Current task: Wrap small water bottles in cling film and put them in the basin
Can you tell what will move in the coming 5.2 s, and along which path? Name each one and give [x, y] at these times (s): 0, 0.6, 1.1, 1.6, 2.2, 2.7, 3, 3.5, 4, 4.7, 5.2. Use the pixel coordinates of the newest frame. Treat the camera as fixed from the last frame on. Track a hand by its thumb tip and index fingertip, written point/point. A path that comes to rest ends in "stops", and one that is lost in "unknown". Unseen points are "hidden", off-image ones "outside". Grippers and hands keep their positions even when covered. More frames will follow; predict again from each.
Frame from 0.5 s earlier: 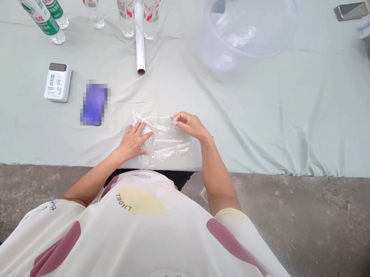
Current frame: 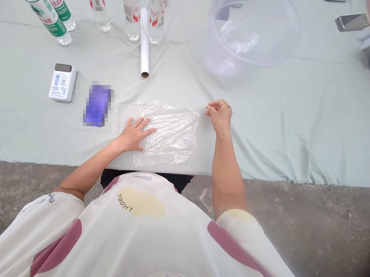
small water bottle with red label: [132, 19] [132, 19] outside [118, 21] [156, 137] [145, 141] [139, 141] [133, 145] [155, 137] [168, 139] [171, 142]
sheet of clear cling film: [166, 134] [168, 132] [174, 131] [174, 131] [174, 131] [174, 131] [169, 132] [166, 136] [176, 135] [180, 136] [182, 134]
left hand: [142, 150]/[155, 131] [135, 111]/[136, 100] [134, 30]/[117, 10] [120, 41]/[114, 34] [161, 130]/[159, 131] [137, 140]/[136, 142] [139, 150]/[138, 154] [144, 153]/[145, 155] [167, 165]/[166, 162] [171, 166]/[170, 160] [174, 168]/[172, 161]
right hand: [206, 107]/[207, 106] [172, 139]/[173, 124] [202, 144]/[205, 131] [205, 150]/[203, 141] [155, 138]/[166, 120] [150, 139]/[159, 126] [156, 126]/[155, 118] [147, 121]/[147, 127] [178, 127]/[171, 125] [181, 105]/[183, 106] [215, 93]/[208, 92]

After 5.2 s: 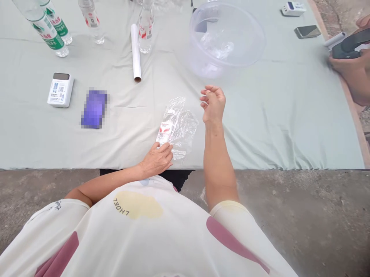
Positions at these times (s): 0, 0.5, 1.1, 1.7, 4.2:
small water bottle with red label: [166, 132] [174, 132] [190, 144] [189, 146] [164, 38]
sheet of clear cling film: [176, 129] [178, 135] [191, 144] [189, 147] [163, 40]
left hand: [172, 162]/[169, 157] [181, 169]/[180, 161] [195, 187]/[201, 183] [173, 146]/[179, 162] [167, 151]/[170, 136]
right hand: [201, 91]/[196, 90] [177, 117]/[178, 114] [210, 121]/[208, 117] [198, 126]/[198, 121] [235, 19]/[223, 44]

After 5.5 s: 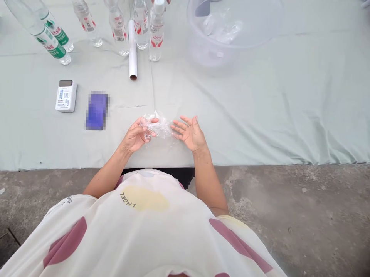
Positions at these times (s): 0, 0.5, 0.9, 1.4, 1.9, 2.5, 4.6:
small water bottle with red label: [119, 28] [119, 28] [119, 28] [119, 28] [119, 28] [119, 28] [113, 22]
left hand: [150, 129]/[145, 127] [135, 134]/[132, 131] [157, 129]/[153, 134] [142, 134]/[139, 134] [153, 132]/[150, 125] [122, 120]/[122, 121] [122, 40]/[112, 28]
right hand: [194, 113]/[179, 118] [172, 121]/[175, 120] [157, 125]/[160, 123] [178, 115]/[181, 115] [156, 127]/[159, 129] [186, 131]/[187, 135] [163, 134]/[163, 122]

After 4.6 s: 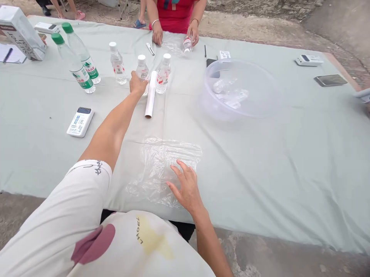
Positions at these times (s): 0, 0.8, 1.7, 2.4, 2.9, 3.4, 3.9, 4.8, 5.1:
small water bottle with red label: [142, 74] [150, 174] [138, 176] [152, 176] [177, 172] [192, 170] [194, 174] [189, 177] [178, 187]
sheet of clear cling film: [165, 169] [172, 174] [168, 170] [172, 172] [183, 167] [189, 167] [192, 171] [187, 175] [177, 183]
right hand: [169, 182]/[171, 168] [150, 179]/[163, 159] [138, 161]/[142, 154] [149, 165]/[150, 162] [190, 175]/[184, 165] [181, 159]/[191, 143] [190, 155]/[198, 145] [199, 171]/[193, 161] [179, 206]/[180, 186]

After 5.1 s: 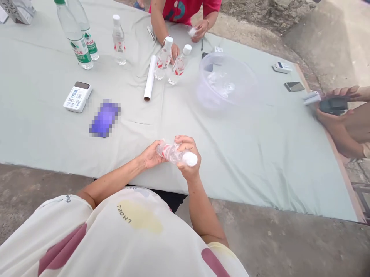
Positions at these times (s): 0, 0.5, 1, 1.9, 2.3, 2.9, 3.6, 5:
small water bottle with red label: [175, 153] [174, 128] [155, 61] [140, 60] stops
sheet of clear cling film: [173, 152] [172, 129] [154, 64] [140, 62] [140, 62] [140, 62] hidden hidden
sheet of clear cling film: hidden hidden hidden hidden [227, 69] [168, 129] [163, 143] [160, 140]
left hand: [165, 142]/[169, 146] [158, 128]/[169, 134] [164, 136]/[170, 138] [166, 136]/[172, 138] [165, 136]/[171, 137] [159, 132]/[161, 125] [144, 133]/[146, 129] [135, 161]/[144, 130]
right hand: [178, 161]/[177, 151] [177, 116]/[176, 120] [156, 38]/[155, 41] unknown

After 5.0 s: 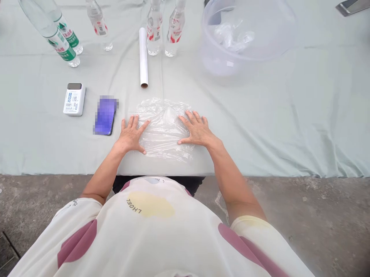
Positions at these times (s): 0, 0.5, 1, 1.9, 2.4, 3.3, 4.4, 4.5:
small water bottle with red label: [175, 29] [175, 29] [175, 27] [151, 126] [145, 132] [157, 127] stops
sheet of clear cling film: [165, 129] [167, 124] [169, 123] [159, 133] stops
right hand: [177, 142]/[179, 117] [202, 132]/[204, 110] [168, 44]/[185, 16] [147, 124]/[150, 122] [137, 131]/[149, 132] [165, 129]/[167, 117] [200, 128]/[203, 117] [189, 122]/[187, 113]

